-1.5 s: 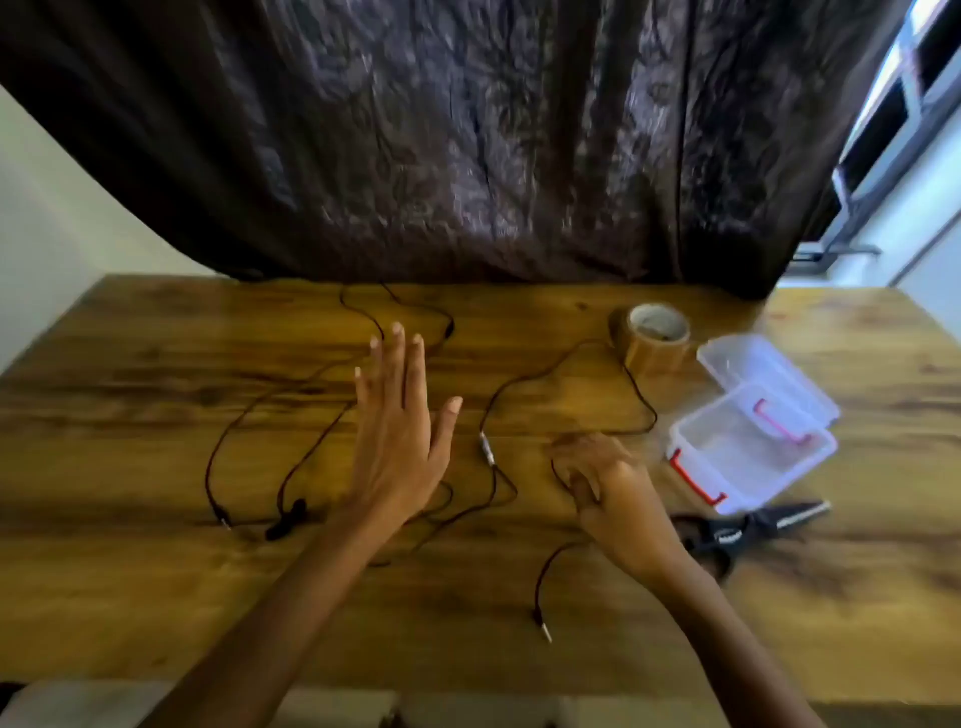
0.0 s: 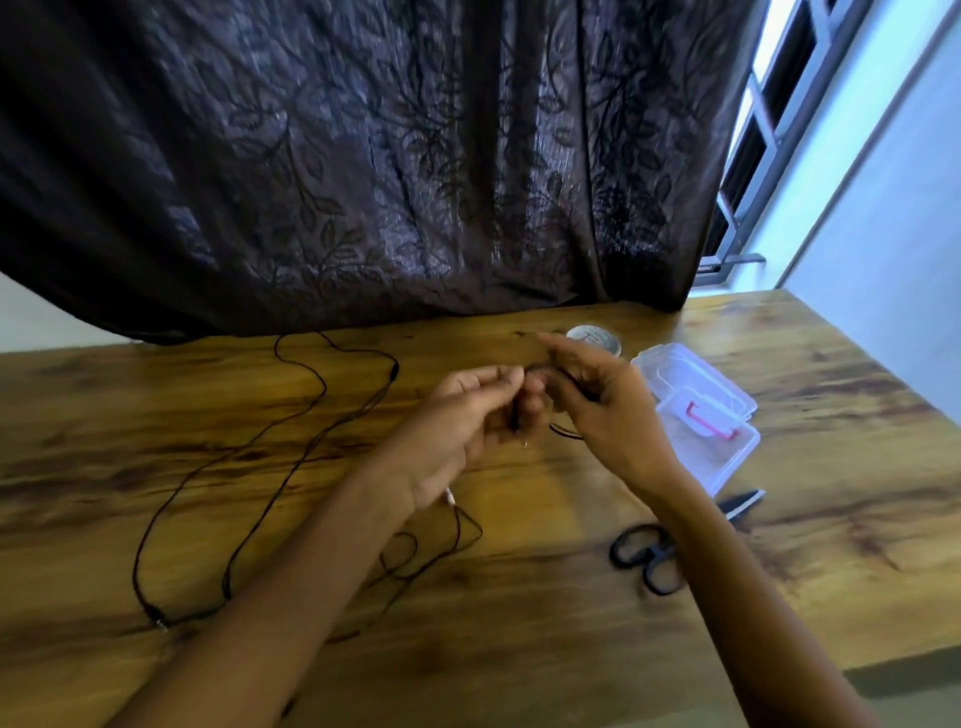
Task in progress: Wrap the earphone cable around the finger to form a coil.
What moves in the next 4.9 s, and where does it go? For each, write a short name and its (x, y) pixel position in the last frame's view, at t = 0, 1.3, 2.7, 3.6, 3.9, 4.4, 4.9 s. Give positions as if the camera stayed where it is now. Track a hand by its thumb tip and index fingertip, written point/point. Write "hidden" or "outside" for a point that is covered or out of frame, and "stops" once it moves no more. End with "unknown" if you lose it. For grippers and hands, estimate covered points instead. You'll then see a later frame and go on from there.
black earphones with silver inline piece: (510, 450) outside outside outside outside outside outside
left hand: (522, 372)/(546, 388) outside outside outside outside outside outside
right hand: (540, 376)/(532, 334) outside (554, 38)/(553, 28) outside outside (576, 110)/(554, 108) outside

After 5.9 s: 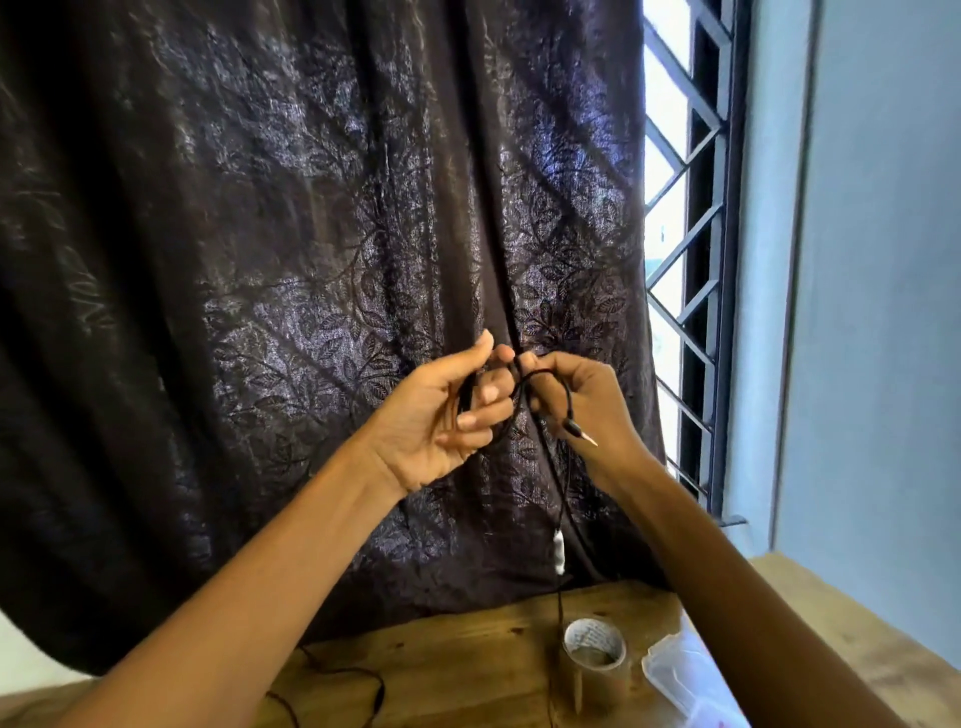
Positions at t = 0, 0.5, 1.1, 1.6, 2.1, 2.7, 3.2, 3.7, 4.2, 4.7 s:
black earphones with silver inline piece: (495, 398) (494, 393) (463, 408) (484, 449) (502, 408) (496, 383) (494, 415) (502, 444) (496, 440) (490, 447)
left hand: (492, 339)/(513, 363) (509, 343)/(527, 358) (452, 324)/(490, 331) (476, 369)/(532, 397) (462, 318)/(570, 411) (438, 300)/(552, 359) (459, 348)/(555, 405) (511, 396)/(542, 443) (505, 409)/(532, 438) (501, 395)/(532, 415)
right hand: (521, 359)/(519, 385) (510, 397)/(494, 414) (470, 501)/(461, 455) (497, 462)/(472, 426) (549, 356)/(553, 347) (515, 468)/(531, 463) (584, 381)/(562, 422) (517, 412)/(534, 425) (544, 411)/(532, 415) (542, 452)/(545, 465)

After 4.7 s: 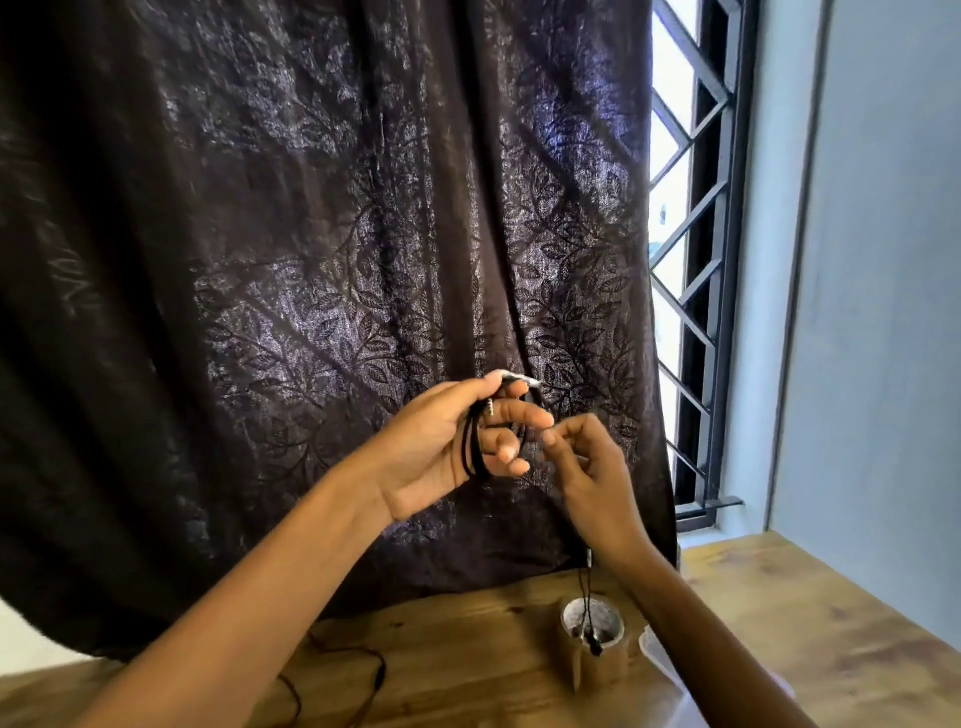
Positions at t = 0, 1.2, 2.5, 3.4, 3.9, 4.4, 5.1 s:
black earphones with silver inline piece: (493, 428) (493, 408) (498, 446) (526, 694) outside outside outside
left hand: (504, 374)/(536, 395) (498, 392)/(529, 384) (480, 380)/(492, 407) (493, 660)/(518, 685) outside outside outside
right hand: (545, 433)/(548, 446) (504, 397)/(503, 387) (524, 461)/(512, 458) (552, 688)/(545, 690) outside outside outside

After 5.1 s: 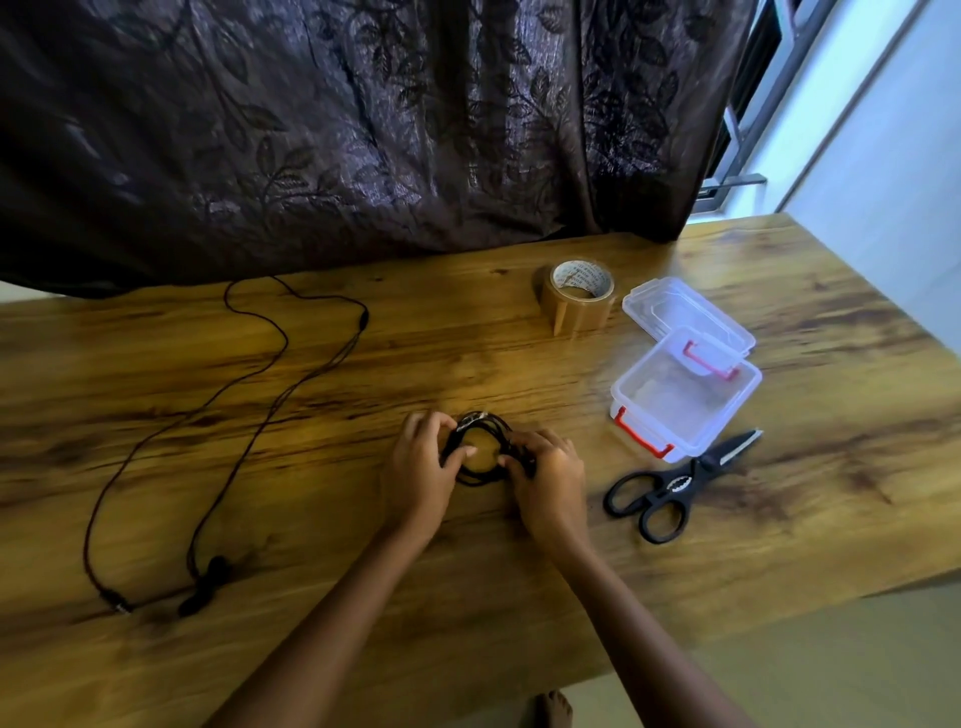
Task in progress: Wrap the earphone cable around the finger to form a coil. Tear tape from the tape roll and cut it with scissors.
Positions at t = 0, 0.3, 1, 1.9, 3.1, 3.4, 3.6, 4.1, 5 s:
brown tape roll: (580, 296) (580, 296) (580, 296) (580, 296) (595, 329) (593, 332) (594, 341) (602, 354) (594, 408)
left hand: (472, 444)/(452, 426) (467, 456)/(455, 445) (446, 417)/(441, 417) (475, 328)/(476, 331) (589, 348)/(596, 296) (586, 358)/(586, 300) (585, 367)/(586, 306) (589, 368)/(593, 311) (615, 319)/(628, 320)
right hand: (503, 450)/(508, 426) (499, 455)/(507, 431) (508, 426)/(509, 417) (593, 305)/(580, 300) (607, 332)/(617, 275) (607, 335)/(607, 313) (614, 348)/(611, 334) (634, 329)/(631, 302) (641, 305)/(679, 286)

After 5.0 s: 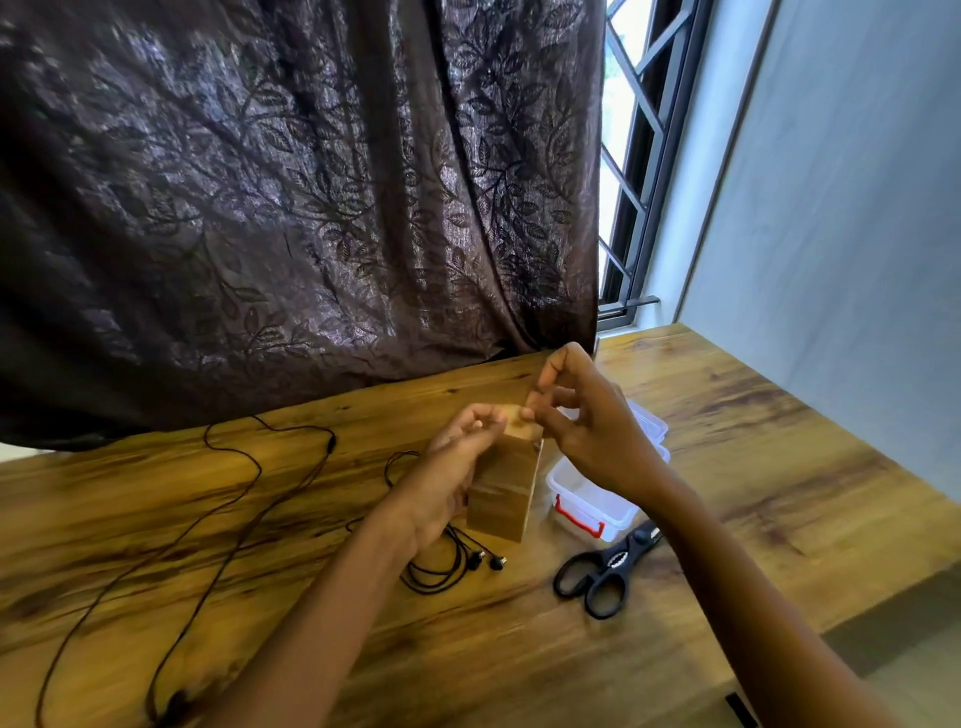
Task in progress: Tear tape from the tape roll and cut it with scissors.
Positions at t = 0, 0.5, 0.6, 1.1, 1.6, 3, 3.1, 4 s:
brown tape roll: (503, 485) (521, 492) (524, 500) (533, 506) (521, 511) (488, 465) (476, 454) (440, 459)
black scissors: (616, 561) (616, 561) (616, 561) (616, 561) (619, 556) (599, 455) (593, 457) (569, 454)
left hand: (511, 415)/(522, 416) (517, 405)/(530, 413) (527, 411)/(536, 418) (532, 424)/(536, 434) (522, 431)/(521, 438) (482, 379)/(483, 388) (467, 371)/(470, 380) (443, 368)/(446, 374)
right hand: (526, 403)/(539, 388) (538, 422)/(555, 403) (546, 424)/(561, 404) (563, 422)/(581, 423) (578, 559)/(616, 546) (581, 506)/(610, 471) (570, 517)/(608, 470) (590, 529)/(601, 455)

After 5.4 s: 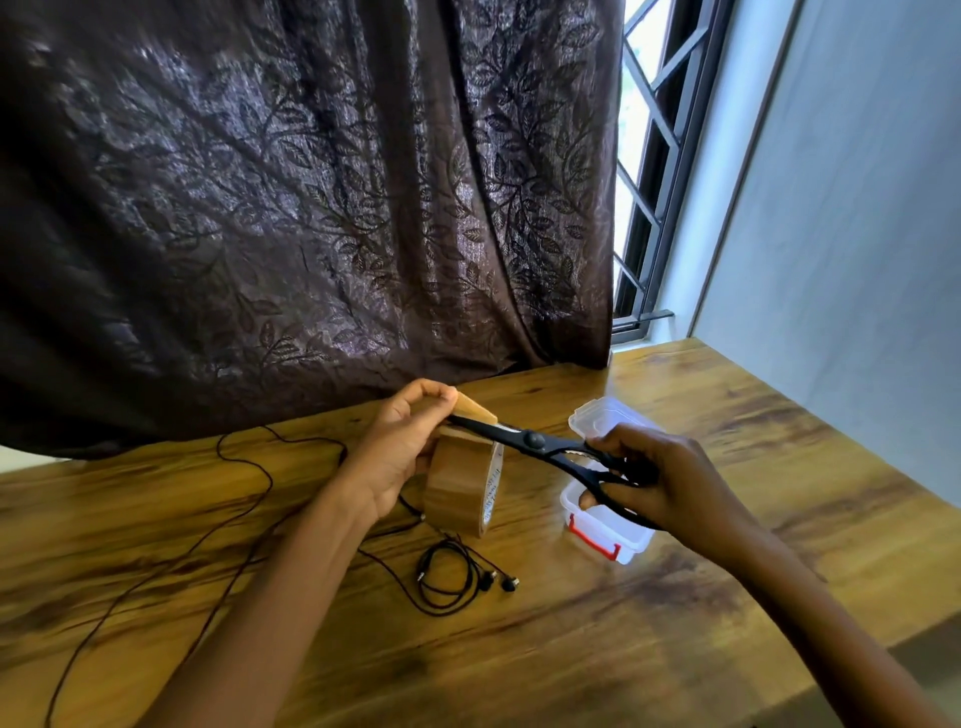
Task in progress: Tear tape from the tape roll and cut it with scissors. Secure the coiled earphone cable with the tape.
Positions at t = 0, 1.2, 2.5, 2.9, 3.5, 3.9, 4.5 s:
brown tape roll: (463, 483) (493, 500) (526, 534) (520, 485) (517, 469) (508, 464) (508, 464)
black scissors: (563, 455) (709, 557) (709, 578) stops
cut strip of brown tape: hidden (482, 424) (520, 453) (474, 451) (390, 476) (404, 478) (437, 479)
left hand: (458, 386)/(460, 395) (463, 414)/(468, 422) (503, 437)/(515, 447) (456, 439)/(467, 448) (367, 467)/(385, 466) (383, 468)/(404, 469) (416, 471)/(429, 478)
right hand: (585, 492)/(597, 462) (704, 580)/(718, 585) (551, 536)/(550, 530) (523, 510)/(523, 493) (515, 478)/(522, 477) (437, 463)/(434, 478) (447, 484)/(442, 486)

